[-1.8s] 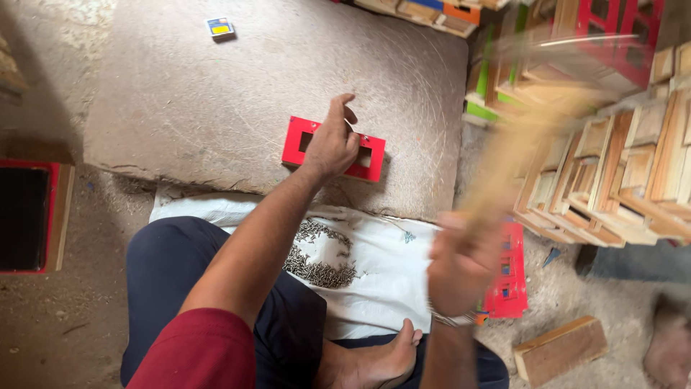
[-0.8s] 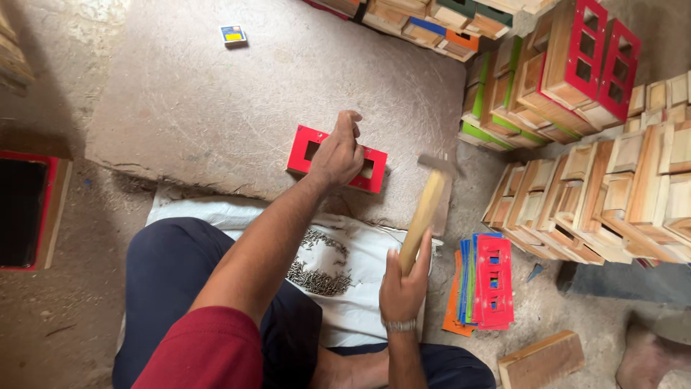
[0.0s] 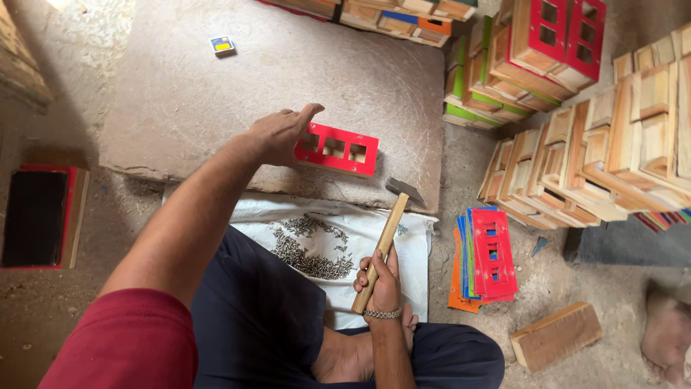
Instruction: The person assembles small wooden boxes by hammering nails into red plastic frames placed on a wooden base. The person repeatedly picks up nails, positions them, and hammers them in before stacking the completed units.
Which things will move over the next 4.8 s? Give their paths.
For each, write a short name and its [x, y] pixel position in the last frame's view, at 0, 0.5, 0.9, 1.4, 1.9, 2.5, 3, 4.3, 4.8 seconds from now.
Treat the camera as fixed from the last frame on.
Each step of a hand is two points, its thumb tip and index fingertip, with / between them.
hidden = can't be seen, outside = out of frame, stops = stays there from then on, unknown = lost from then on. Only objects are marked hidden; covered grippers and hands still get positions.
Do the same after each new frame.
wooden-handled hammer: [389, 236] [389, 236] [389, 238] [391, 234] [391, 229] [393, 225] [372, 199] [342, 155] [504, 206]
small metal nail: hidden hidden hidden [323, 238] [317, 118] [322, 122] [324, 123] [320, 125] [316, 128]
left hand: [303, 167]/[320, 105] [320, 253]/[321, 245] [308, 266]/[311, 260] [328, 244]/[330, 239] [315, 118]/[318, 113] [318, 119]/[321, 122] [318, 124]/[322, 123] [312, 123]/[298, 87] [300, 119]/[295, 93]
right hand: [378, 252]/[383, 234] [379, 249]/[385, 231] [379, 253]/[385, 234] [379, 251]/[384, 233] [380, 247]/[385, 230] [376, 246]/[391, 230] [352, 247]/[381, 221] [338, 195]/[355, 163] [421, 181]/[492, 202]

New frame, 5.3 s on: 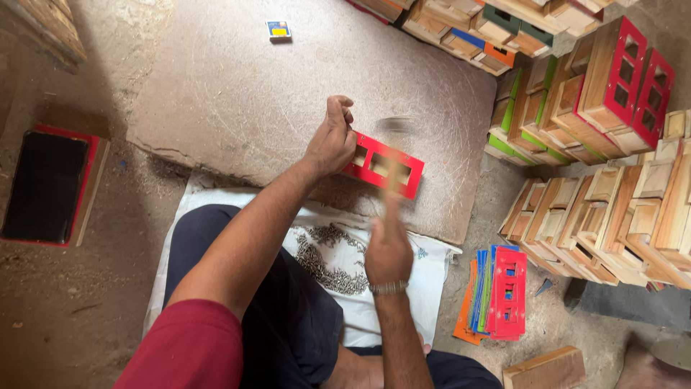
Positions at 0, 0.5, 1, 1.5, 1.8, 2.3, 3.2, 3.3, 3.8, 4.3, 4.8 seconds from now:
wooden-handled hammer: [392, 178] [417, 262] [421, 266] [420, 267] [443, 251] [430, 239] [417, 263] [415, 260] [402, 253] [407, 252] [409, 252]
wooden box with red three-window frame: [378, 165] [374, 159] [383, 164] [385, 178] [389, 177] [387, 180] [368, 162] stops
left hand: [346, 128]/[347, 103] [360, 172]/[391, 130] [370, 210]/[390, 165] [376, 195]/[388, 154] [391, 195]/[390, 167] [389, 199]/[389, 171] [387, 222]/[399, 185] [344, 254]/[348, 249] [329, 292]/[330, 282] [368, 234]/[367, 228] [392, 149]/[402, 147]
right hand: [384, 215]/[408, 189] [392, 281]/[423, 268] [397, 283]/[426, 272] [394, 284]/[424, 271] [408, 286]/[447, 269] [409, 280]/[438, 258] [389, 283]/[419, 267] [391, 277]/[422, 262] [378, 282]/[412, 261] stops

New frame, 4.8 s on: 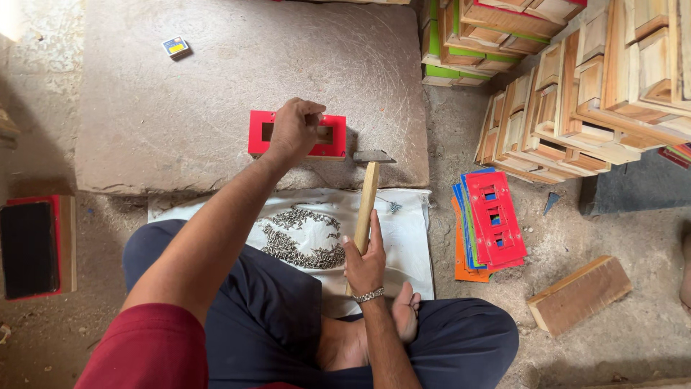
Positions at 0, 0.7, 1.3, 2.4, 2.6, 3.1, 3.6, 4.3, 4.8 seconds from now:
wooden-handled hammer: [366, 205] [368, 205] [360, 176] [348, 146] [343, 156] [520, 173] [355, 139] [342, 141] [371, 216]
left hand: [314, 115]/[323, 110] [322, 117]/[326, 113] [323, 119]/[325, 117] [317, 117]/[304, 89] [316, 119]/[301, 86] [308, 115]/[299, 87] [307, 114]/[300, 89] [308, 116]/[301, 91] [324, 117]/[311, 96]
right hand: [344, 239]/[376, 211] [345, 237]/[377, 212] [345, 217]/[373, 185] [339, 189]/[358, 150] [337, 196]/[354, 158] [416, 178]/[493, 205] [344, 181]/[363, 151] [339, 188]/[353, 154] [352, 238]/[371, 212]

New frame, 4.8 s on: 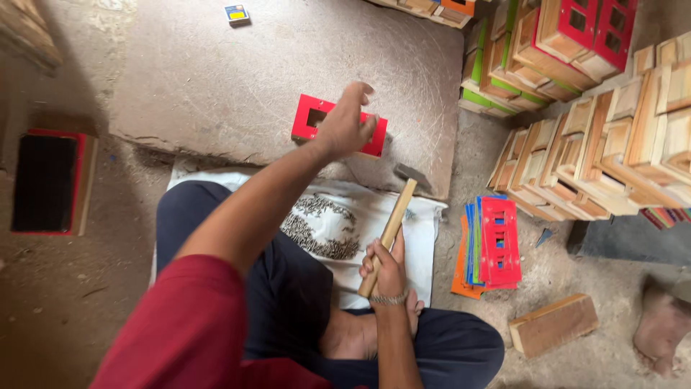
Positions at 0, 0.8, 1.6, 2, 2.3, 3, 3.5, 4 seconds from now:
wooden-handled hammer: [395, 221] [395, 226] [397, 221] [398, 221] [403, 216] [372, 164] [352, 141] [356, 128]
left hand: [371, 118]/[364, 94] [311, 238]/[311, 237] [318, 95]/[324, 95] [327, 100]/[329, 102] [324, 103]/[330, 102] [327, 105]/[329, 105] [324, 102]/[321, 80] [323, 102]/[314, 74]
right hand: [376, 240]/[394, 217] [375, 245]/[396, 222] [378, 240]/[396, 219] [378, 240]/[395, 219] [377, 242]/[407, 224] [353, 208]/[383, 175] [345, 186]/[367, 151] [344, 176]/[364, 141]

